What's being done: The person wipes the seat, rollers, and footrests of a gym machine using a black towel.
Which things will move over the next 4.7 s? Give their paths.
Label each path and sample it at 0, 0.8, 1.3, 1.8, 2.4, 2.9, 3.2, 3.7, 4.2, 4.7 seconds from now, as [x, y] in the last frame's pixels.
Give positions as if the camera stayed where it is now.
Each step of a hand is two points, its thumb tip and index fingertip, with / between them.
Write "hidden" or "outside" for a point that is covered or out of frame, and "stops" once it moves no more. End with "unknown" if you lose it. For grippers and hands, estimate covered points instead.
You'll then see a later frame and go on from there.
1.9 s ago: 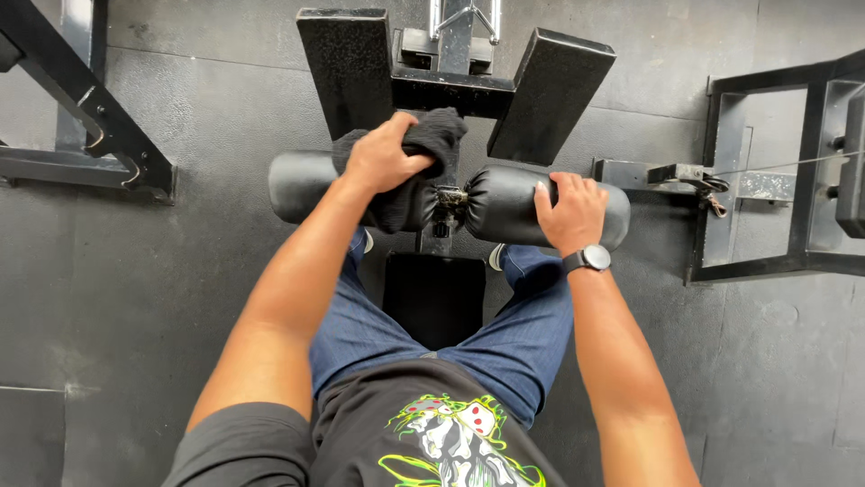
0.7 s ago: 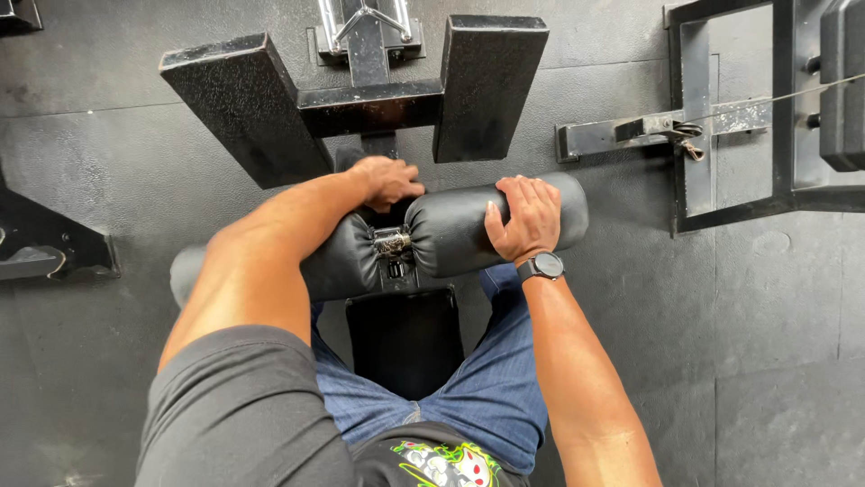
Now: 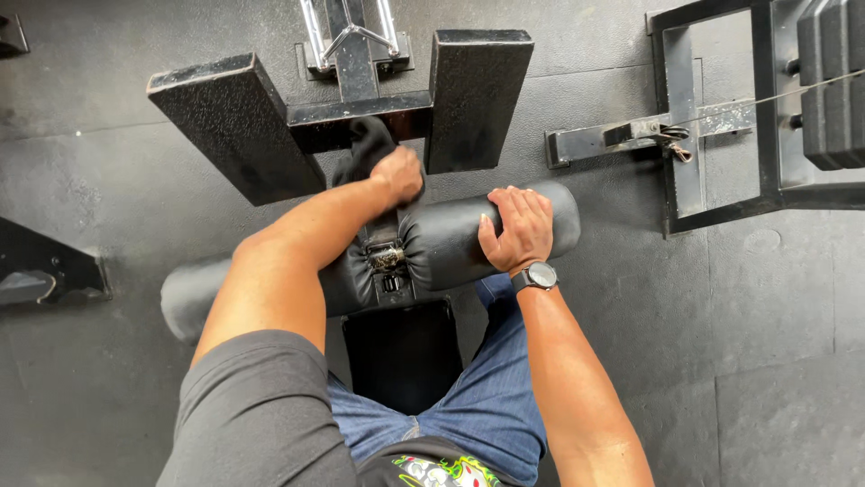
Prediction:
black towel: [374, 157] [366, 158] [378, 154] [370, 162] [366, 158] [370, 160] [391, 211] stops
left hand: [419, 188]/[414, 187] [384, 202]/[400, 158] [377, 190]/[374, 144] [375, 198]/[364, 162] [370, 184]/[351, 153] [380, 197]/[355, 160] [390, 246]/[379, 219] [387, 244]/[377, 209] [390, 243]/[378, 207] [387, 237]/[379, 199]

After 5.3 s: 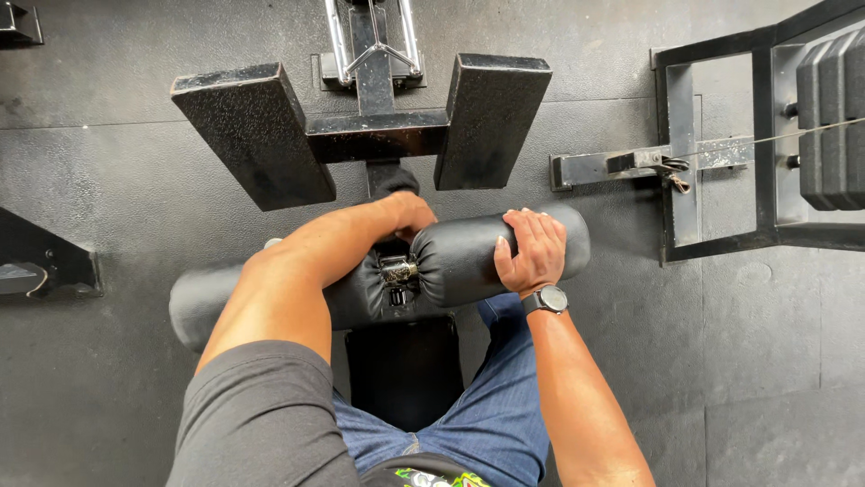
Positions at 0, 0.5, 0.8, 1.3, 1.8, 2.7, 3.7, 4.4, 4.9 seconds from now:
black towel: [397, 187] [412, 192] [399, 188] [413, 191] [402, 189] [393, 189] [401, 212] [380, 180] [395, 230]
left hand: [423, 249]/[433, 239] [419, 223]/[426, 207] [413, 240]/[427, 232] [417, 209]/[429, 198] [412, 205]/[430, 181] [403, 234]/[429, 211] [398, 230]/[418, 202] [371, 191]/[362, 169] [394, 256]/[402, 235]

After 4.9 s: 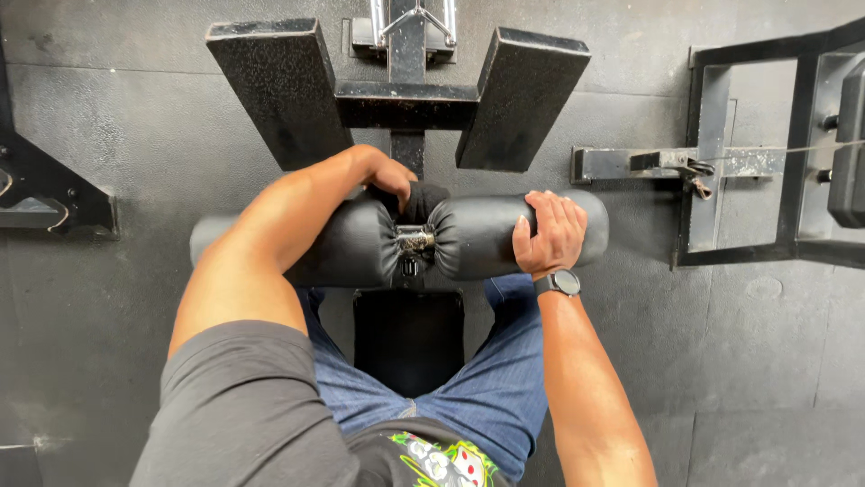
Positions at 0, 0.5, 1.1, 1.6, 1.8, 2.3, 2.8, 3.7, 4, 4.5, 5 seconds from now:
black towel: [416, 200] [442, 198] [423, 255] [424, 248] [425, 276] [257, 263] [241, 251] [213, 246] [267, 208] [295, 260] [280, 261]
left hand: [413, 225]/[422, 207] [439, 233]/[444, 184] [430, 281]/[450, 262] [427, 269]/[440, 244] [439, 296]/[441, 287] [300, 282]/[230, 244] [307, 224]/[260, 188] [254, 211]/[210, 188] [320, 197]/[302, 192] [369, 278]/[325, 250] [361, 274]/[319, 256]
right hand: [522, 222]/[528, 204] [519, 222]/[526, 208] [514, 225]/[525, 213] [516, 227]/[526, 216] [513, 228]/[524, 217] [485, 223]/[501, 209] [485, 218]/[490, 207] [490, 222]/[493, 210] stops

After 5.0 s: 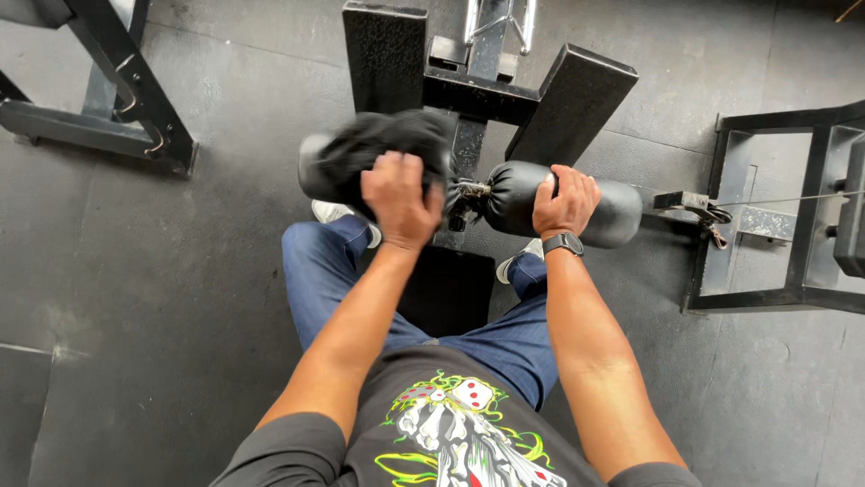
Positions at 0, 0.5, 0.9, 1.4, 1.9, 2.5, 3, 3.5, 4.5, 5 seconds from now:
black towel: [384, 156] [327, 168] [436, 215] [286, 135] [460, 135] [483, 156] [517, 171] [611, 191] [575, 207] [613, 210]
left hand: [440, 186]/[417, 156] [360, 163]/[304, 157] [371, 197]/[371, 211] [309, 90]/[297, 90] [478, 145]/[457, 138] [521, 132]/[490, 134] [569, 175]/[528, 162] [652, 200]/[636, 176] [531, 269]/[576, 262] [582, 269]/[630, 248]
right hand: [548, 171]/[552, 164] [547, 176]/[554, 167] [550, 175]/[553, 164] [549, 175]/[552, 164] [550, 176]/[553, 163] [551, 177]/[558, 164] [602, 229]/[644, 228] [604, 228]/[636, 223] [599, 213]/[641, 198] [659, 232]/[637, 212]

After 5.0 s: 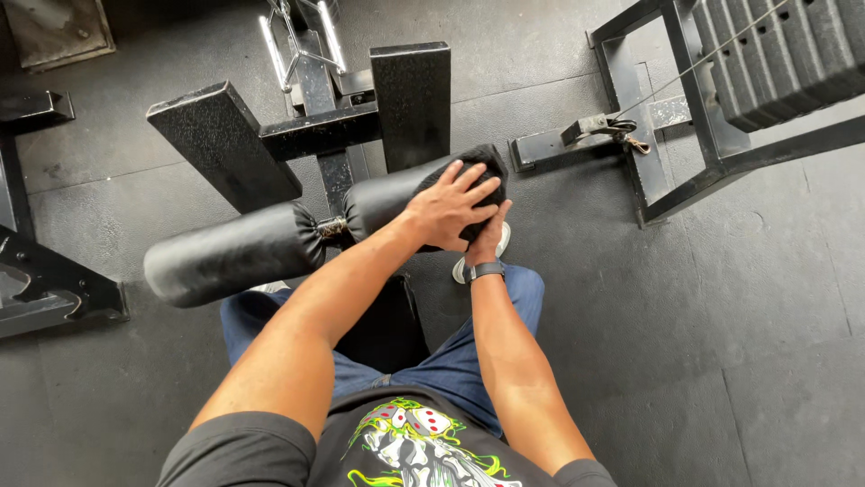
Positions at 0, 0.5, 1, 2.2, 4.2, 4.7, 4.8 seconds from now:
black towel: [466, 189] [484, 208] [389, 230] [348, 220] [309, 172] [277, 199] [252, 186]
left hand: [469, 255]/[502, 216] [494, 252]/[514, 218] [382, 272]/[415, 251] [292, 204]/[329, 193] [240, 173]/[298, 236] [72, 133]/[122, 157] outside/[77, 124]
right hand: [511, 192]/[489, 181] [532, 210]/[488, 205] [396, 241]/[406, 249] [381, 183]/[384, 190] [378, 134]/[288, 159] [372, 140]/[382, 151] [384, 119]/[373, 133]

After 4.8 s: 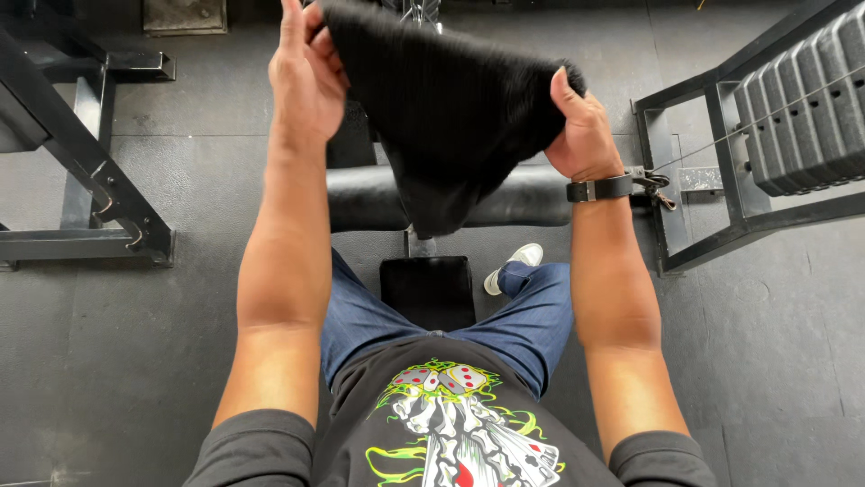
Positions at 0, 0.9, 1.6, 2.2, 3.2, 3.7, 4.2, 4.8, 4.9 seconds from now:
black towel: [443, 108] [460, 103] [475, 50] [453, 86] [477, 103] [465, 84] [476, 39] [456, 163] [452, 156]
left hand: [305, 13]/[349, 33] [382, 26]/[367, 31] [379, 9]/outside [336, 21]/[350, 9] [336, 4]/outside [359, 23]/outside outside [392, 119]/[391, 111] [381, 111]/[369, 97]
right hand: [554, 79]/[534, 92] [581, 41]/[572, 36] outside [559, 74]/[577, 64] [599, 56]/[613, 76] [597, 44]/[613, 58] outside [520, 160]/[522, 147] [525, 139]/[544, 128]

